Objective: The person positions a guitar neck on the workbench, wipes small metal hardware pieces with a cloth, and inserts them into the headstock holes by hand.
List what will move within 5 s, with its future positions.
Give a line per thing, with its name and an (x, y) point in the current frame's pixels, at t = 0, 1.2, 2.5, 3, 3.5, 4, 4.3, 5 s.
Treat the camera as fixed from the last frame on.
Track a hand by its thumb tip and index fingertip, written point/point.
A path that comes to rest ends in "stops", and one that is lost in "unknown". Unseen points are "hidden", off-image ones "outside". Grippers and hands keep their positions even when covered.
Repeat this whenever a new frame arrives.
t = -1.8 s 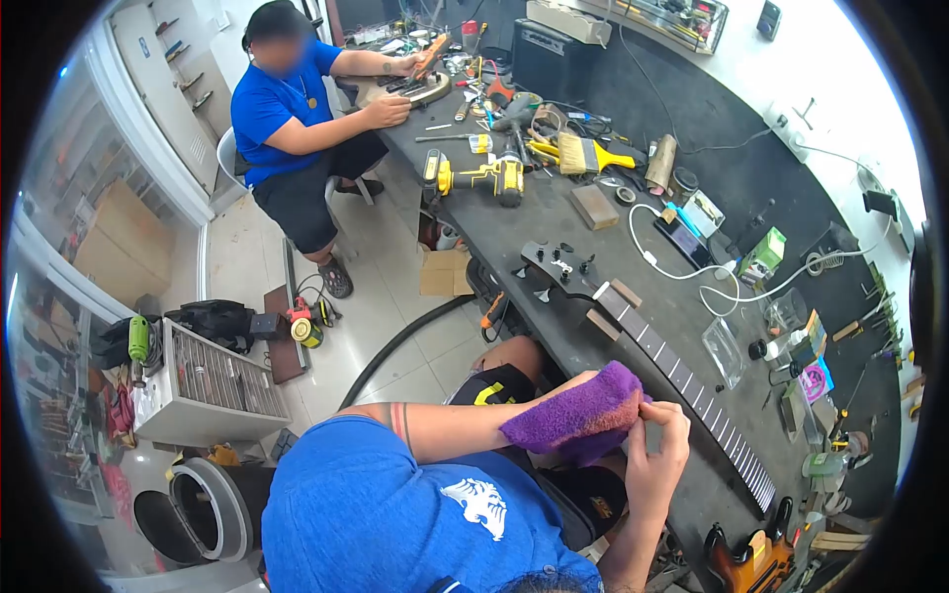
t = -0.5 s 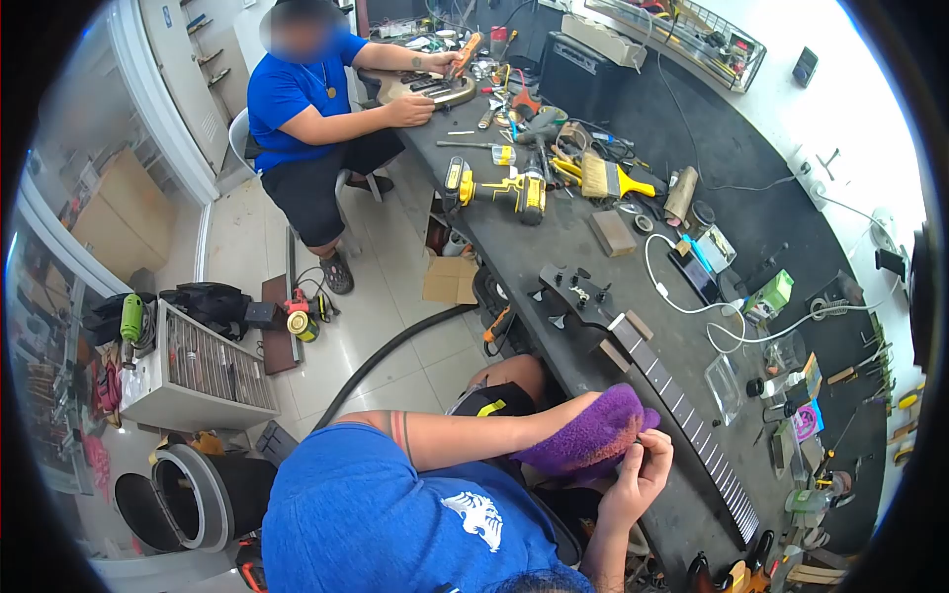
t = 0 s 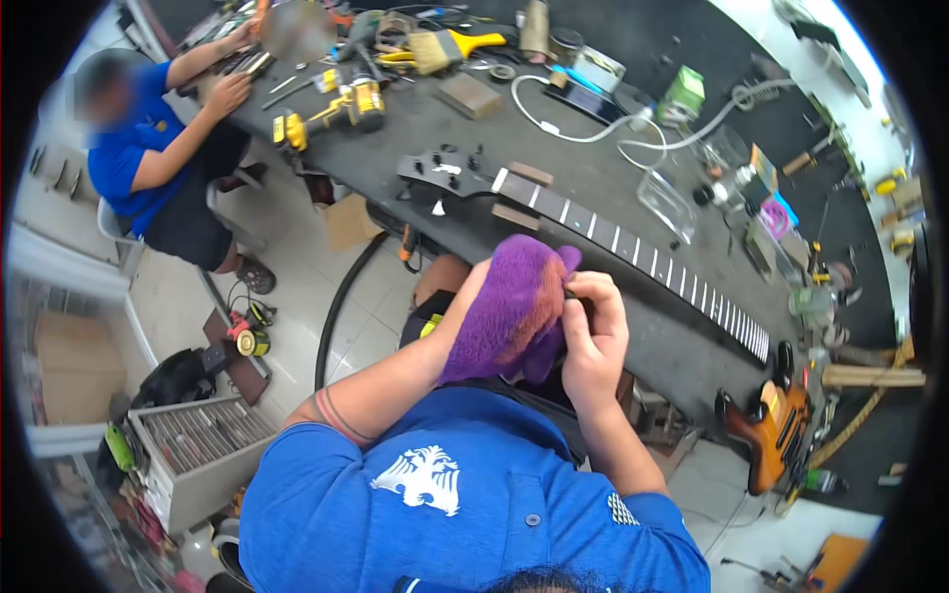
purple cleaning cloth: (512, 311) (479, 314) (448, 312) (450, 315) (449, 316) (446, 317) (444, 321) (456, 329)
small black tuner bushing: (569, 295) (542, 255) (395, 165) (399, 163) hidden hidden hidden hidden
left hand: (531, 278)/(550, 273) (489, 271)/(516, 273) (450, 279)/(479, 274) (454, 279)/(481, 278) (454, 281)/(480, 278) (452, 284)/(478, 274) (453, 289)/(477, 277) (463, 300)/(487, 289)
right hand: (563, 303)/(568, 292) (558, 250)/(549, 234) (415, 167)/(402, 156) (415, 164)/(414, 154) (414, 165)/(416, 154) (408, 164)/(407, 147) (415, 164)/(410, 147) (406, 166)/(408, 147)

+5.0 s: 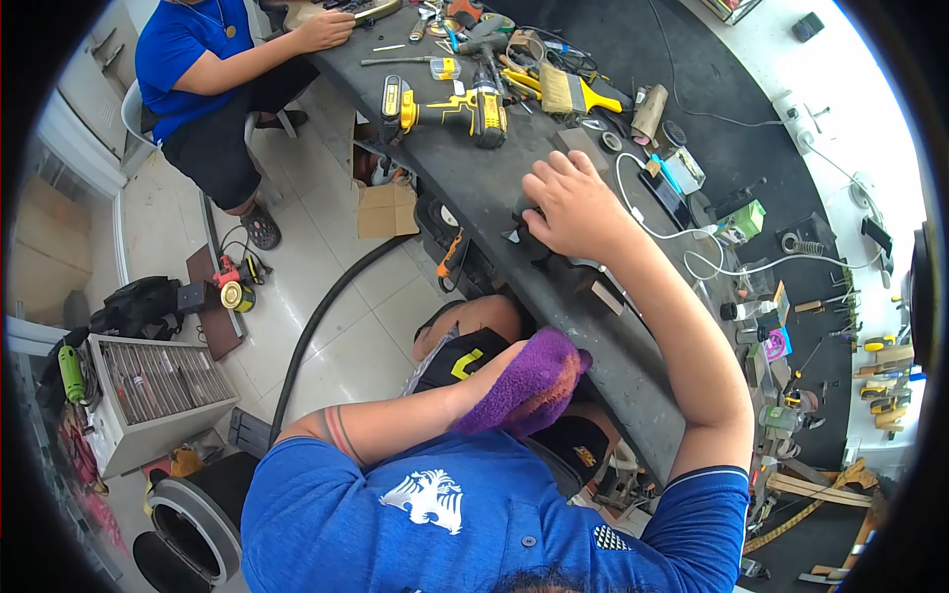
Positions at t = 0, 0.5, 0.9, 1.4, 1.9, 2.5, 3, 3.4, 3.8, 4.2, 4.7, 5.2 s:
purple cleaning cloth: (528, 384) (528, 388) (540, 383) (592, 392) (617, 378) (638, 433) (675, 479) (660, 463) (633, 437) (600, 436) (599, 409) (600, 396)
left hand: (546, 361)/(566, 355) (547, 368)/(565, 373) (559, 385)/(578, 373) (609, 430)/(634, 420) (636, 370)/(641, 355) (657, 388)/(656, 393) (684, 491)/(679, 470) (689, 458)/(691, 457) (665, 425)/(677, 428) (635, 446)/(637, 432) (622, 416)/(623, 415) (621, 412)/(623, 401)
right hand: (535, 213)/(543, 195) (531, 214)/(547, 208) (725, 283)/(733, 275) (704, 354)/(705, 344) (649, 374)/(651, 363) (815, 522)/(824, 523) unknown

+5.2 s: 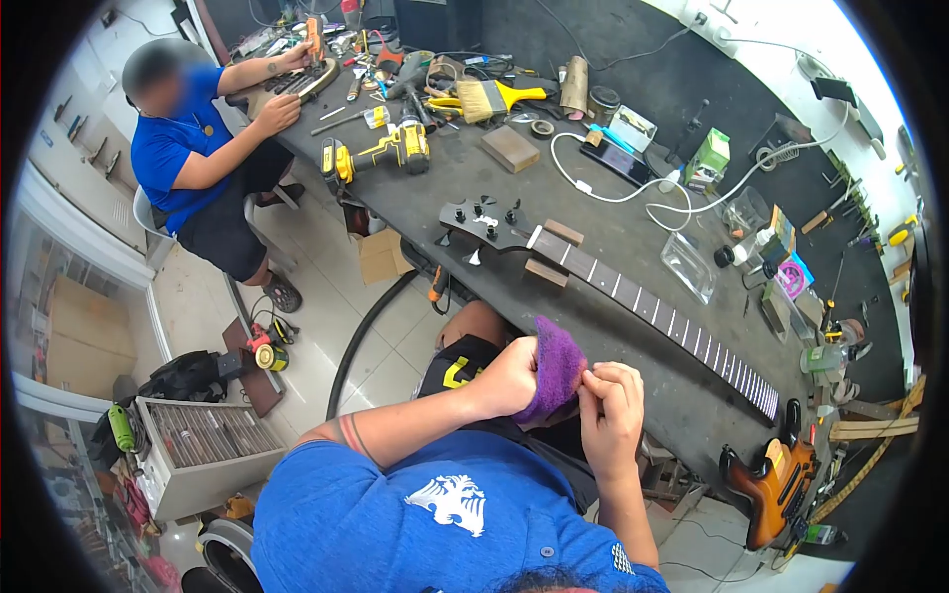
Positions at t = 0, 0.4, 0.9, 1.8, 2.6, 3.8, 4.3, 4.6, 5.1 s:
purple cleaning cloth: (552, 371) (563, 373) (566, 363) (568, 364) (526, 354) (582, 398) (547, 354) (560, 380) (383, 216)
small black tuner bushing: hidden hidden hidden hidden (597, 357) (631, 323) (624, 339) (592, 365) (565, 249)
left hand: (576, 384)/(580, 372) (573, 383)/(587, 368) (573, 379)/(587, 359) (576, 372)/(590, 352) (535, 350)/(539, 319) (468, 257)/(488, 233) (537, 345)/(551, 328) (567, 379)/(573, 363) (370, 188)/(363, 176)
right hand: (581, 384)/(590, 381) (593, 376)/(596, 370) (600, 373)/(593, 368) (595, 376)/(598, 368) (596, 364)/(605, 358) (625, 334)/(626, 300) (620, 347)/(627, 329) (584, 370)/(587, 360) (567, 253)/(571, 241)

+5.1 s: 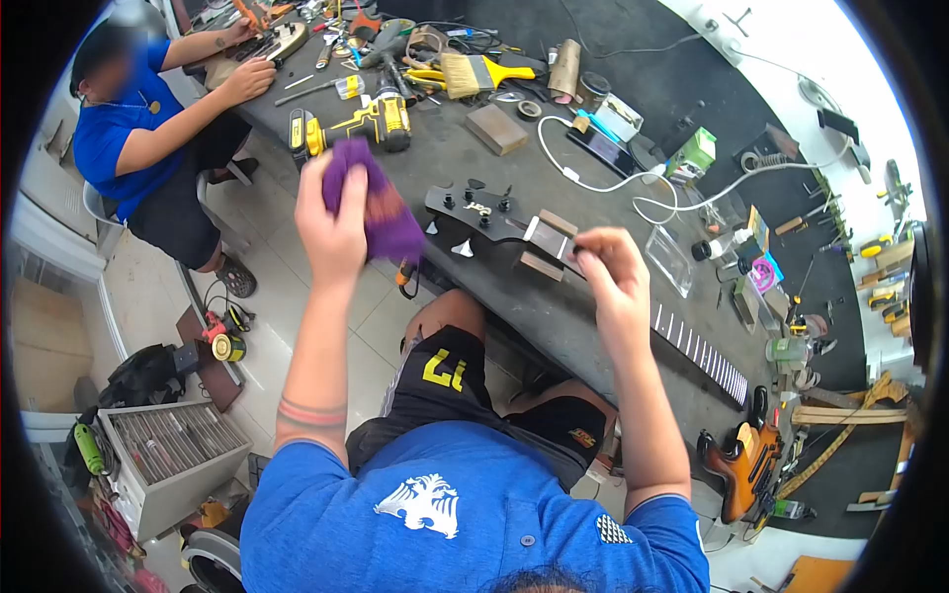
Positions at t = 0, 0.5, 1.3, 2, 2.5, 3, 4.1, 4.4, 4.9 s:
purple cleaning cloth: (371, 203) (404, 150) stops
small black tuner bushing: (577, 249) (467, 185) (461, 190) (461, 195) (462, 192) hidden hidden hidden hidden
left hand: (359, 170)/(350, 156) (423, 162)/(421, 142) stops
right hand: (579, 253)/(582, 241) (474, 193)/(478, 182) (470, 196)/(467, 180) (473, 197)/(466, 188) (475, 194)/(469, 186) (465, 197)/(465, 186) (467, 189)/(475, 182) (468, 191)/(485, 191) (468, 192)/(483, 190)

